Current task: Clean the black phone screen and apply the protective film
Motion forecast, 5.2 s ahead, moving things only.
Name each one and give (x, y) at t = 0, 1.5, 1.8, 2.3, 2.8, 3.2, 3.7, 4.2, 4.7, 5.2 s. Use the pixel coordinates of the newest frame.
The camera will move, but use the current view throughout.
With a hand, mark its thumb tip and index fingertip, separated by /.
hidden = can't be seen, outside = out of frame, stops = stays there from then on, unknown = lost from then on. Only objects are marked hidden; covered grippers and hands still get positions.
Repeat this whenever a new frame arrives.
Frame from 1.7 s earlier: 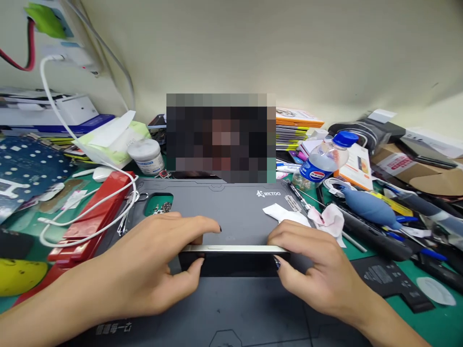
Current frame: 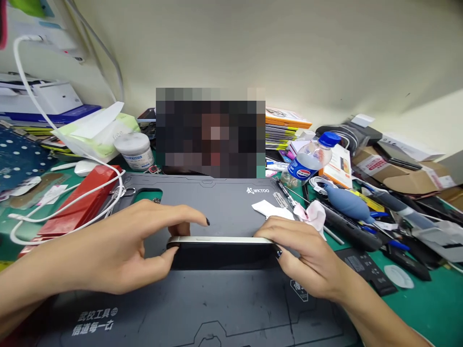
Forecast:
black smartphone: (223, 254) (222, 257) (222, 256) (224, 251) (221, 253) (220, 249) (221, 244) (231, 243) stops
left hand: (170, 243)/(207, 224) (195, 242)/(208, 227) (186, 240)/(210, 228) (170, 239)/(204, 220) (175, 237)/(197, 215) (180, 242)/(206, 219) (193, 250)/(206, 215) (205, 250)/(208, 216) (212, 248)/(211, 219) (211, 248)/(210, 224)
right hand: (278, 244)/(258, 252) (261, 244)/(257, 255) (263, 243)/(258, 256) (277, 243)/(258, 253) (278, 248)/(259, 254) (270, 250)/(254, 246) (265, 252)/(251, 239) (260, 256)/(244, 230) (254, 260)/(239, 230) (251, 255)/(237, 227)

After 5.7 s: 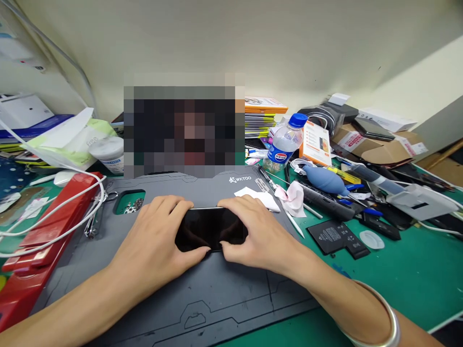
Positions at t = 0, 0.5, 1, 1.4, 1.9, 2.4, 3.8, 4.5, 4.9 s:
black smartphone: (213, 229) (212, 230) (209, 229) (194, 231) (198, 234) (198, 228) (203, 231) stops
left hand: (195, 237)/(193, 214) (197, 238)/(194, 217) (197, 240)/(195, 214) (173, 238)/(184, 216) (178, 245)/(185, 221) (176, 246)/(187, 222) (167, 251)/(175, 234) (165, 251)/(172, 234) (165, 248)/(170, 235)
right hand: (229, 240)/(217, 216) (224, 239)/(220, 219) (278, 192)/(269, 181) (266, 195)/(261, 192) (267, 185)/(248, 190) (265, 182)/(243, 187) (267, 178)/(247, 189) (267, 172)/(248, 189) (269, 177)/(251, 189)

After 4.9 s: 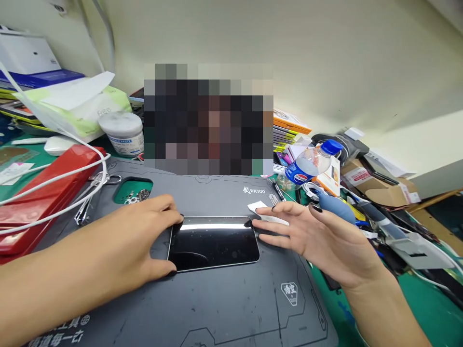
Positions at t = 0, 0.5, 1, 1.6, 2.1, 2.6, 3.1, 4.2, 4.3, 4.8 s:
clear screen protector: (213, 240) (214, 240) (214, 238) (213, 236) (215, 236) (219, 232) (218, 221) (226, 202) (231, 195) (231, 195)
left hand: (168, 255)/(174, 240) (169, 260)/(173, 241) (169, 261)/(175, 239) (169, 257)/(175, 235) (169, 259)/(174, 236) (167, 257)/(174, 233) (169, 254)/(173, 228) (175, 217)/(182, 186) (173, 195)/(175, 172) (173, 207)/(170, 195)
right hand: (310, 205)/(280, 211) (304, 201)/(278, 210) (303, 203)/(277, 209) (302, 202)/(277, 211) (302, 205)/(278, 211) (307, 199)/(280, 211) (303, 200)/(283, 211) (286, 198)/(266, 210) (294, 191)/(277, 193) (279, 222)/(283, 223)

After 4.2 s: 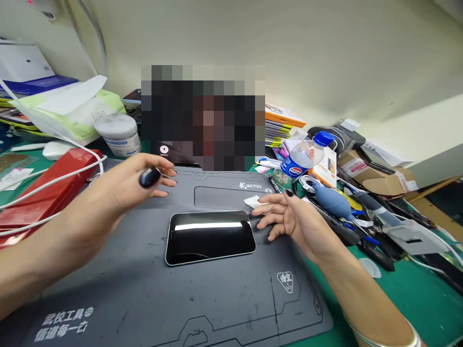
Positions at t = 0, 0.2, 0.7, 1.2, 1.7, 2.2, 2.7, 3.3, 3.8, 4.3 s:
white cleaning wipe: (255, 202) (255, 202) (255, 202) (275, 197) (279, 213) (277, 222) (277, 223) (274, 226) (274, 228) (253, 244)
yellow squeeze bottle: outside outside outside outside (102, 221) (206, 214) (128, 229) outside outside outside
left hand: (172, 213)/(178, 183) (168, 191)/(170, 170) (166, 202)/(162, 191) outside (82, 224)/(110, 203) (205, 214)/(216, 212) (121, 237)/(151, 227) outside unknown
right hand: (278, 189)/(262, 203) (287, 182)/(272, 187) (275, 214)/(279, 215) (283, 201)/(284, 201) (288, 210)/(287, 217) (286, 214)/(286, 222) (287, 214)/(286, 223) (281, 219)/(278, 223) (282, 214)/(282, 216) (281, 224)/(275, 228)

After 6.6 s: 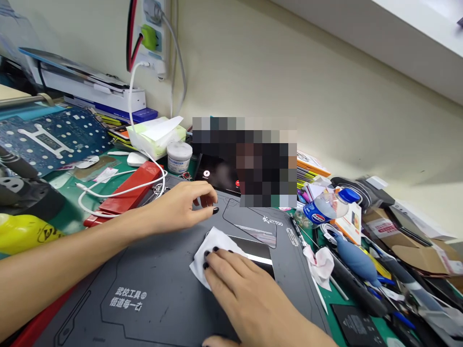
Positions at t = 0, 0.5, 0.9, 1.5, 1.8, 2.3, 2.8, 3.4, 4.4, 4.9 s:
white cleaning wipe: (215, 258) (212, 259) (216, 246) (239, 258) (208, 252) (211, 251) (205, 258) (219, 248) (222, 249) (219, 251)
right hand: (201, 329)/(201, 261) (201, 324)/(201, 258) (190, 329)/(203, 249) (196, 319)/(221, 255) (197, 303)/(197, 256) (190, 324)/(201, 252) (199, 309)/(197, 262) (191, 319)/(203, 249) (192, 333)/(207, 251) (186, 338)/(208, 250)

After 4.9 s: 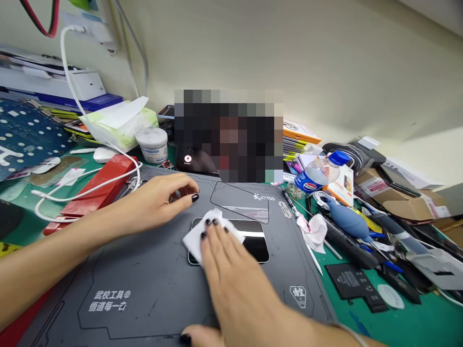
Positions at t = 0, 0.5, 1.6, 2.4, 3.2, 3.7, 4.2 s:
white cleaning wipe: (210, 235) (209, 233) (205, 245) (235, 246) (231, 250) (234, 245) (248, 228)
right hand: (181, 323)/(199, 235) (188, 308)/(196, 236) (206, 277)/(198, 243) (247, 271)/(227, 243) (241, 276)/(225, 248) (238, 279)/(225, 246) (233, 287)/(233, 238)

